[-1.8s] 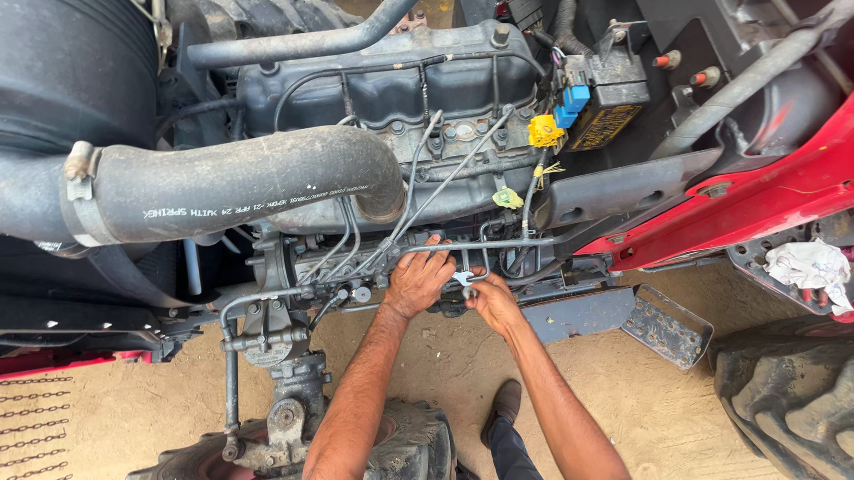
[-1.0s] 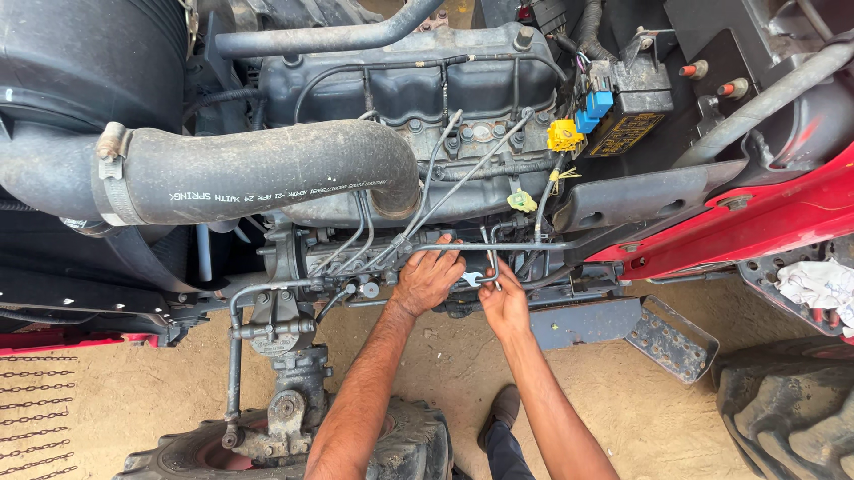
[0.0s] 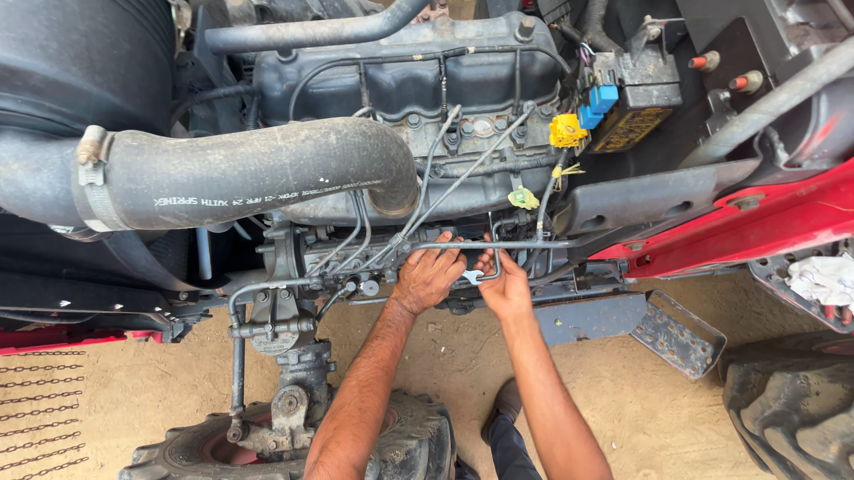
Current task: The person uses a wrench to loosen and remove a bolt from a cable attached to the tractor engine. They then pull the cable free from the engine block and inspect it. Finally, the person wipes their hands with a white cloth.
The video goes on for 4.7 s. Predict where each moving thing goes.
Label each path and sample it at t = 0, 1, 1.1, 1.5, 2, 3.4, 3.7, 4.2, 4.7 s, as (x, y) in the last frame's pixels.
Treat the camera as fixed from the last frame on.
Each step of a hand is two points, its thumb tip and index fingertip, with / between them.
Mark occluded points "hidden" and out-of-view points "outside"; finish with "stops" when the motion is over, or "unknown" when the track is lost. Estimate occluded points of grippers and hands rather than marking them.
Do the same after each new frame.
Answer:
right hand: (500, 250)/(489, 239) (492, 254)/(485, 252) (492, 250)/(480, 246) (494, 254)/(486, 250) (492, 254)/(488, 258) (489, 253)/(486, 255) (491, 239)/(485, 245) (498, 245)/(485, 240) (490, 247)/(477, 244)

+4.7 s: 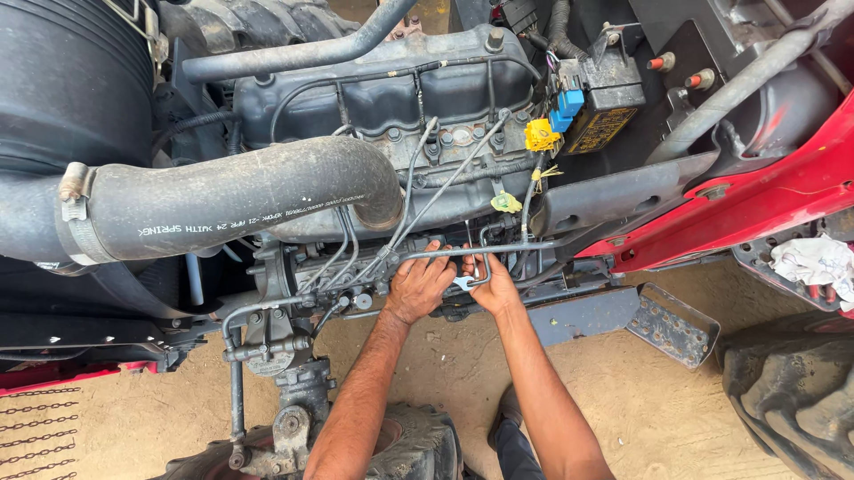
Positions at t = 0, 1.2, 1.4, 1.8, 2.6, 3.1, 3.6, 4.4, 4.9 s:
silver open-ended wrench: (460, 283) (460, 282) (461, 279) (462, 278) (456, 281) (468, 358) (448, 285) (464, 282) (461, 289)
small wrench with yellow band: (472, 249) (474, 247) (474, 243) (482, 242) (512, 338) (502, 345) (489, 288) (477, 255) (478, 246)
left hand: (444, 271)/(449, 266) (442, 271)/(446, 270) (442, 270)/(448, 264) (446, 269)/(451, 263) (444, 283)/(461, 261) (476, 358)/(485, 349) (448, 283)/(453, 281) (469, 276)/(466, 278) (470, 272)/(473, 272)
right hand: (479, 250)/(467, 249) (488, 243)/(485, 244) (481, 245)/(476, 249) (484, 229)/(468, 221) (510, 329)/(504, 323) (510, 346)/(496, 338) (490, 291)/(484, 286) (482, 262)/(474, 260) (482, 250)/(472, 249)

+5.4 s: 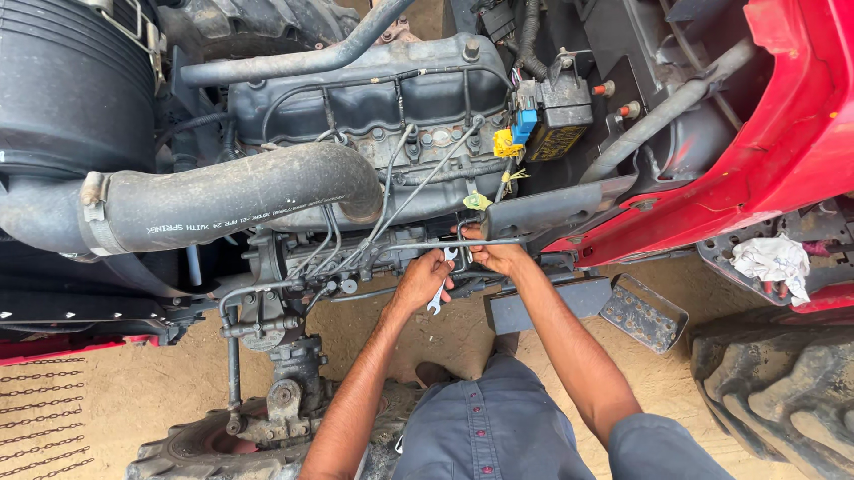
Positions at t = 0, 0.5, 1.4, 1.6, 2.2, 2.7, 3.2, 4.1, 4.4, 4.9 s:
silver open-ended wrench: (442, 281) (444, 278) (499, 261) (500, 256) (496, 249) (488, 237) (487, 244) (485, 258) (480, 262) (435, 302)
small wrench with yellow band: (467, 247) (476, 251) (512, 265) (510, 261) (501, 251) (493, 242) (493, 248) (492, 261) (490, 264) hidden
left hand: (452, 264)/(451, 269) (449, 260)/(449, 265) (467, 251)/(461, 244) (462, 237)/(445, 227) (453, 226)/(450, 217) (445, 221)/(443, 211) (447, 213)/(443, 209) (424, 216)/(441, 216) (444, 247)/(437, 237) (444, 298)/(446, 302)
right hand: (464, 231)/(454, 232) (472, 250)/(469, 252) (501, 268)/(497, 278) (493, 259)/(495, 255) (484, 248)/(487, 233) (478, 239)/(480, 234) (479, 239)/(487, 235) (478, 267)/(481, 253) (486, 274)/(478, 263) (460, 264)/(450, 262)

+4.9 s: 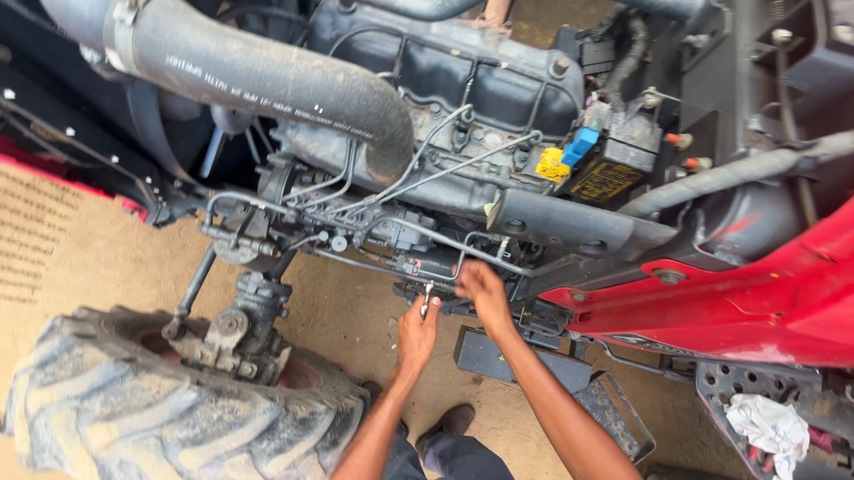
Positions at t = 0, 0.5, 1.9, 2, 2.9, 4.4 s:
silver open-ended wrench: (426, 300) (417, 261) (411, 257) (412, 258) (450, 302) hidden
left hand: (436, 300)/(436, 306) (425, 266)/(443, 242) (430, 260)/(435, 249) (430, 260)/(435, 250) (464, 296)/(476, 289) (468, 232)/(470, 227)
right hand: (465, 274)/(457, 269) (462, 241)/(461, 225) (448, 210)/(443, 210) (448, 210)/(444, 212) (463, 320)/(460, 299) (505, 256)/(515, 256)

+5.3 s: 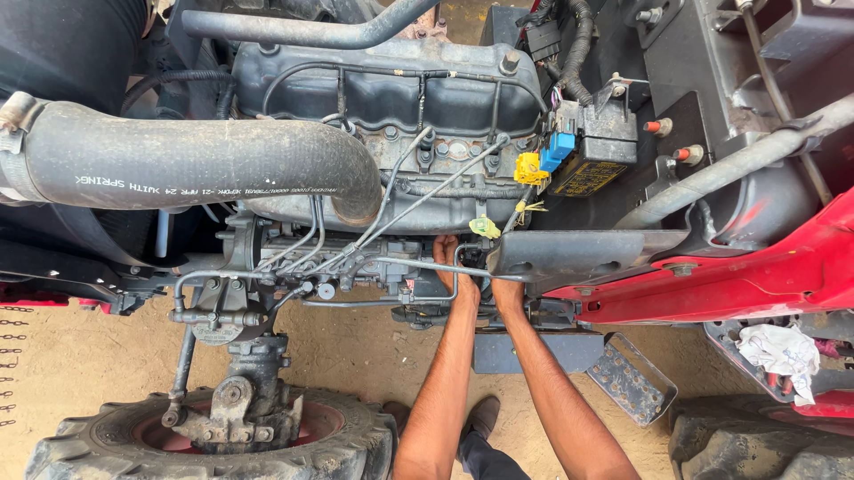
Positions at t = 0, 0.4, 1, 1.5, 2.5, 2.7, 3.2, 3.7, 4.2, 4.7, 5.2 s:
left hand: (453, 243)/(449, 236) (455, 236)/(452, 236) (450, 241)/(451, 234) (454, 244)/(450, 235) (453, 245)/(447, 236) (454, 243)/(452, 236) (448, 237)/(445, 235) (453, 234)/(450, 228) (458, 232)/(455, 225) (473, 260)/(466, 237) (486, 264)/(466, 239)

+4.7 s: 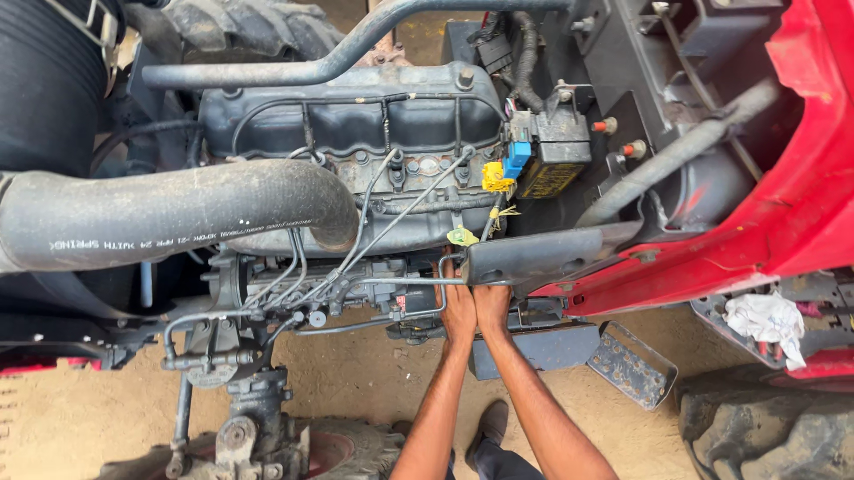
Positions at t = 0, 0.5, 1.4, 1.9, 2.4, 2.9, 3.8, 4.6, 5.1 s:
left hand: (460, 270)/(451, 249) (473, 273)/(451, 251) (468, 268)/(448, 248) (468, 267)/(454, 247) (466, 269)/(456, 248) (469, 272)/(453, 252) (450, 270)/(436, 254) (434, 279)/(435, 271) (441, 275)/(437, 279)
right hand: (478, 271)/(482, 262) (477, 275)/(479, 269) (488, 264)/(483, 260) (500, 257)/(490, 251) (497, 255)/(489, 250) (498, 256)/(492, 251) (495, 251)/(490, 250) (483, 255)/(482, 261) (478, 278)/(477, 264)

